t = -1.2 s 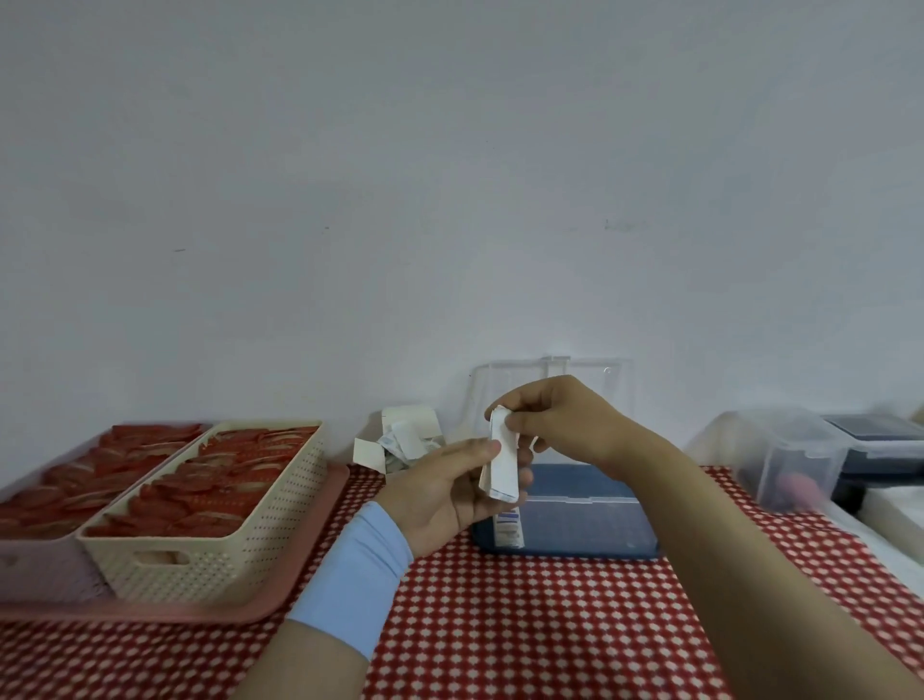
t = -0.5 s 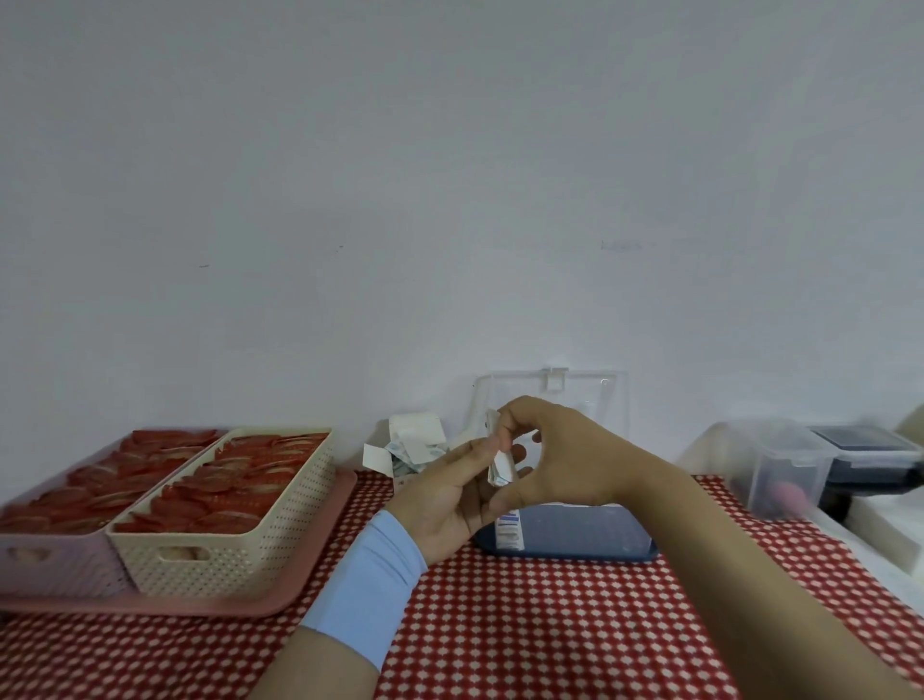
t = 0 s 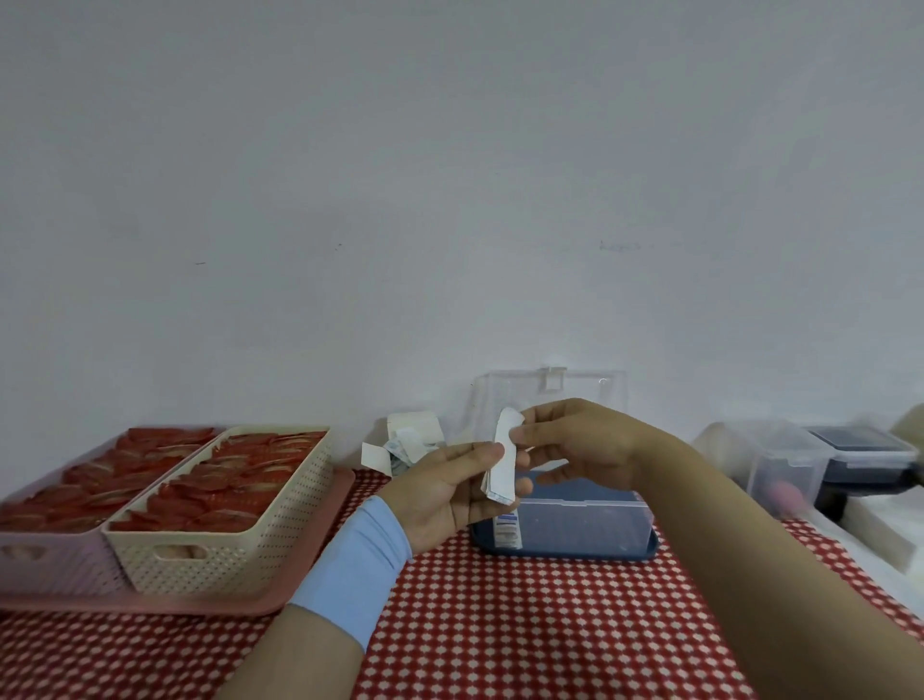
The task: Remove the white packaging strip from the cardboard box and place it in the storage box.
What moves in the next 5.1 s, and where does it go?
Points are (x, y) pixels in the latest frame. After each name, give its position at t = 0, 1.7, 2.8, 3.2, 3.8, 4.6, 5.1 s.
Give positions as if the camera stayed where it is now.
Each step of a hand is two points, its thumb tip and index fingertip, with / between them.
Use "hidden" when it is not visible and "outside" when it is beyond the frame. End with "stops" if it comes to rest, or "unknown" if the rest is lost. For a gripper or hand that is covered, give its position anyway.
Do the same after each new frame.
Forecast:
bunch of white bandage strips: (502, 456) (527, 522) hidden hidden hidden hidden hidden
bunch of white bandage strips: hidden hidden hidden (413, 438) (421, 421) (381, 414) (374, 411)
left hand: (503, 447)/(520, 451) (498, 463)/(491, 488) (382, 449)/(395, 426) (375, 432)/(388, 418) (406, 403)/(413, 413) (372, 396)/(382, 403) (368, 394)/(371, 403)
right hand: (511, 439)/(503, 444) (531, 500)/(548, 498) (399, 447)/(433, 455) (420, 438)/(426, 445) (431, 432)/(406, 438) (408, 455)/(420, 449) (444, 409)/(435, 402)

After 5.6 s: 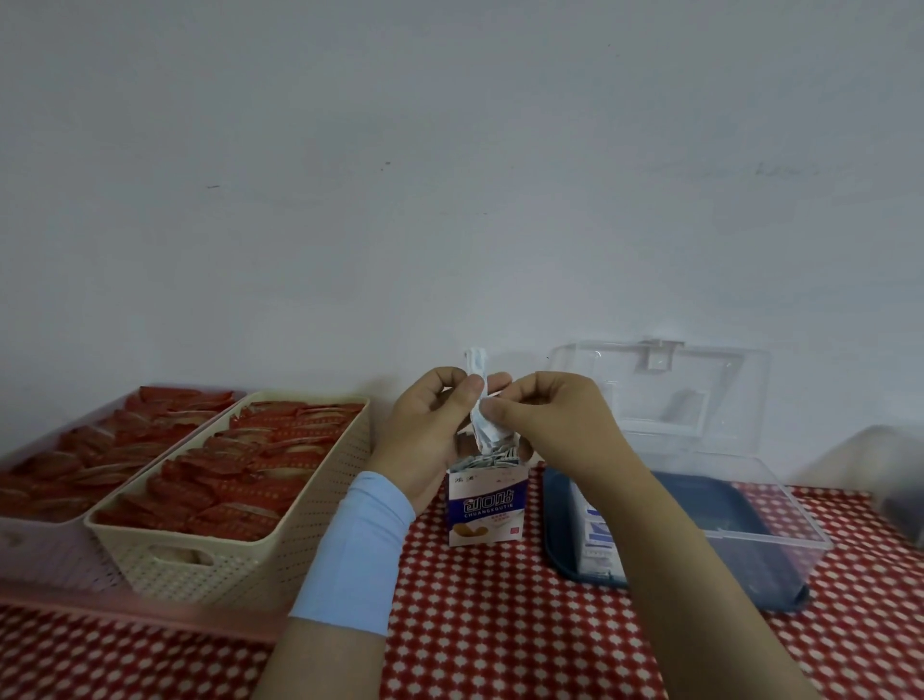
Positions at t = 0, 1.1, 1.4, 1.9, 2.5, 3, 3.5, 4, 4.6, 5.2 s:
bunch of white bandage strips: (482, 401) (598, 452) (588, 450) (606, 436) (598, 448) (661, 458) (631, 521) (628, 545) (626, 540) hidden
left hand: (479, 379)/(484, 390) (596, 426)/(631, 432) (583, 422)/(618, 422) (596, 443)/(613, 448) (583, 444)/(592, 446) (563, 438)/(562, 476) (569, 508)/(565, 507) (573, 503)/(555, 479) (563, 444)/(565, 467) (457, 442)/(461, 416)
right hand: (485, 402)/(496, 411) (612, 410)/(587, 386) (612, 409)/(593, 394) (632, 399)/(621, 395) (602, 439)/(588, 442) (665, 452)/(660, 458) (641, 513)/(651, 526) (636, 534)/(650, 550) (660, 489)/(663, 505) (487, 441)/(476, 440)

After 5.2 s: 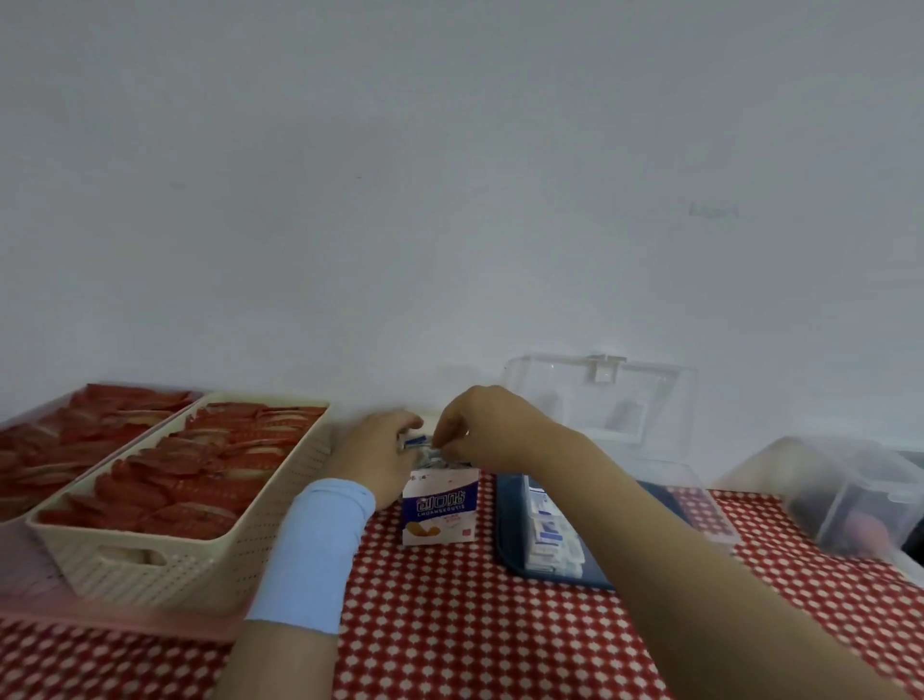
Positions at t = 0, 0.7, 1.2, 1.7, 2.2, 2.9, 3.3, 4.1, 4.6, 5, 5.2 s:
bunch of white bandage strips: hidden (446, 440) (454, 431) (447, 410) (446, 402) (442, 403) (439, 412) (455, 409) (473, 430) (527, 446) (550, 450)
left hand: (417, 446)/(422, 421) (430, 419)/(438, 421) (447, 423)/(440, 414) (442, 401)/(435, 393) (434, 388)/(435, 390) (430, 382)/(458, 387) (432, 387)/(462, 393) (454, 389)/(479, 394) (476, 411)/(500, 414) (525, 440)/(552, 448) (545, 446)/(571, 451)
right hand: (445, 445)/(435, 444) (442, 408)/(445, 414) (460, 407)/(454, 406) (456, 395)/(459, 391) (464, 385)/(462, 391) (444, 383)/(462, 378) (432, 405)/(444, 410) (432, 470)/(462, 414) (485, 398)/(481, 390) (547, 410)/(540, 420) (567, 422)/(560, 425)

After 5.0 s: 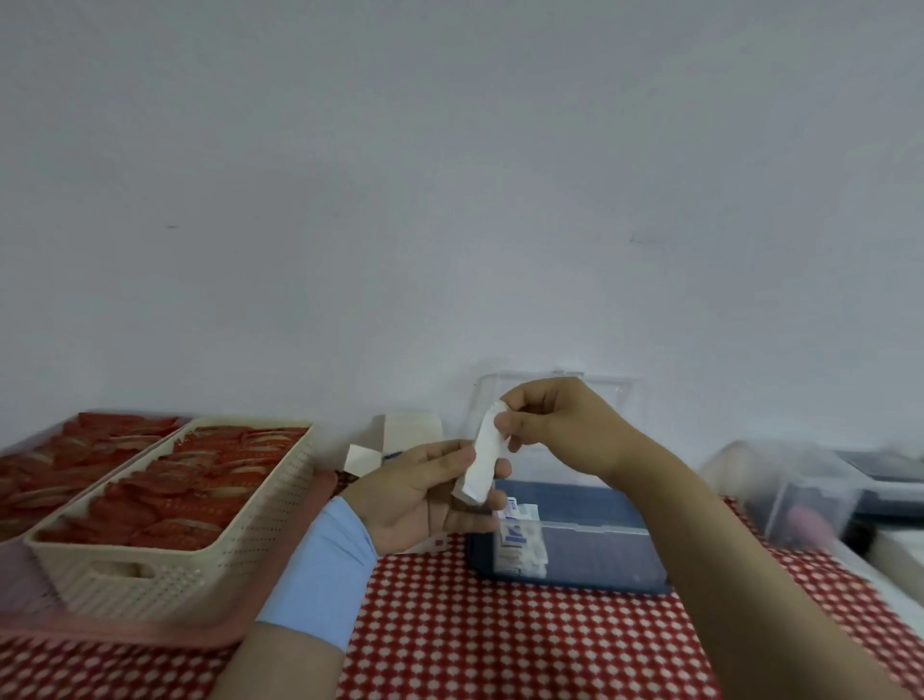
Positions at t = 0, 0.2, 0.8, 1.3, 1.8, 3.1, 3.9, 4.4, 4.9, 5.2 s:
bunch of white bandage strips: (484, 453) (502, 456) (539, 422) (559, 444) (543, 521) (536, 542) stops
left hand: (480, 448)/(507, 455) (495, 451)/(523, 456) (516, 430)/(526, 425) (524, 458)/(513, 478) (495, 485)/(490, 503) (526, 536)/(514, 551) (518, 537)/(517, 543) (514, 518)/(531, 505) (512, 535)/(498, 533) (515, 535)/(493, 535)
right hand: (501, 421)/(494, 430) (515, 430)/(509, 433) (543, 414)/(540, 417) (561, 439)/(563, 450) (540, 507)/(554, 504) (546, 521)/(548, 518) (537, 524)/(547, 538) (533, 516)/(552, 526) (533, 521)/(551, 534) (527, 523)/(546, 538)

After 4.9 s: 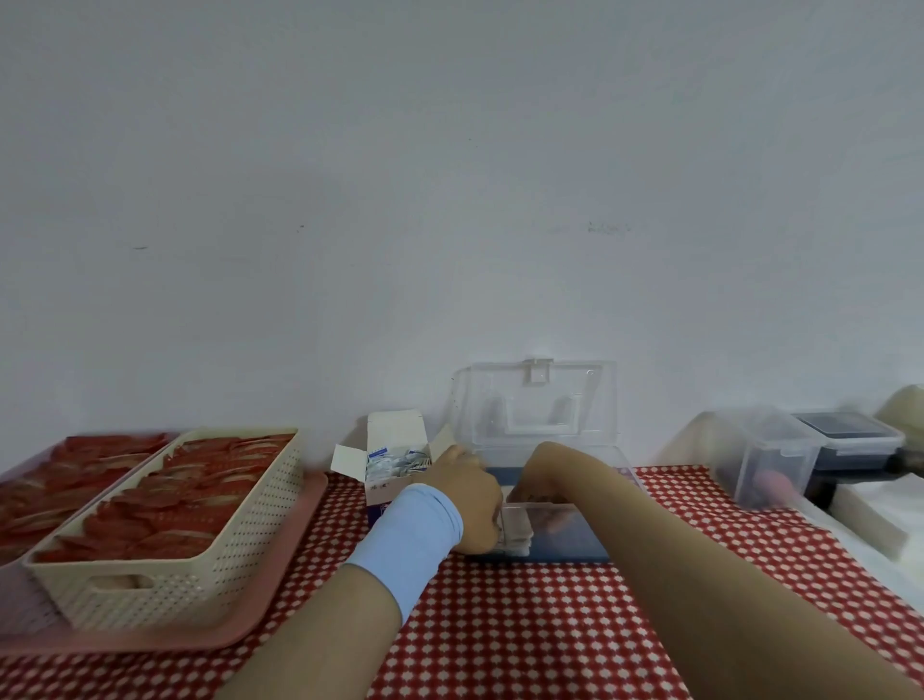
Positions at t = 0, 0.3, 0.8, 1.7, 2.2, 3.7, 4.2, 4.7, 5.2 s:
bunch of white bandage strips: hidden hidden hidden hidden (383, 454) (387, 442) (394, 453) (382, 432) (388, 455)
left hand: (494, 518)/(482, 518) (496, 518)/(478, 520) (471, 459)/(489, 459) (358, 452)/(374, 445) (374, 447)/(382, 434) (390, 439)/(407, 435) (391, 439)/(416, 435) (382, 422)/(407, 419) (391, 437)/(415, 432)
right hand: (515, 504)/(533, 515) (510, 507)/(528, 518) (523, 476)/(534, 485) (373, 464)/(378, 470) (389, 432)/(379, 437) (391, 406)/(375, 394) (396, 400)/(383, 392) (369, 485)/(389, 446) (402, 415)/(385, 402)

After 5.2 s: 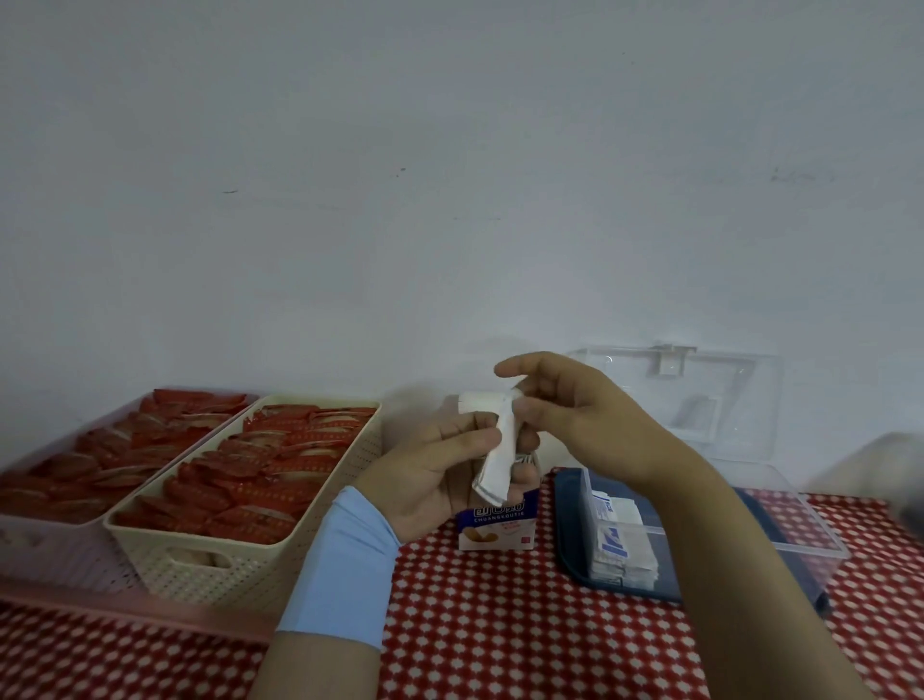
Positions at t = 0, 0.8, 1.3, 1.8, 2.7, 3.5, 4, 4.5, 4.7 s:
bunch of white bandage strips: (500, 450) (516, 452) (586, 455) (695, 434) (687, 419) (645, 503) (635, 536) stops
left hand: (507, 429)/(534, 425) (516, 447)/(532, 454) (601, 424)/(622, 432) (711, 400)/(727, 412) (664, 443)/(674, 436) (622, 510)/(605, 530) (616, 527)/(598, 529) (624, 521)/(635, 515) (613, 475)/(644, 474)
right hand: (518, 402)/(498, 384) (538, 424)/(526, 424) (594, 420)/(582, 370) (690, 532)/(736, 468) (713, 393)/(705, 393) (658, 498)/(664, 501) (643, 518)/(659, 521) (638, 511)/(666, 516) (650, 498)/(675, 507)

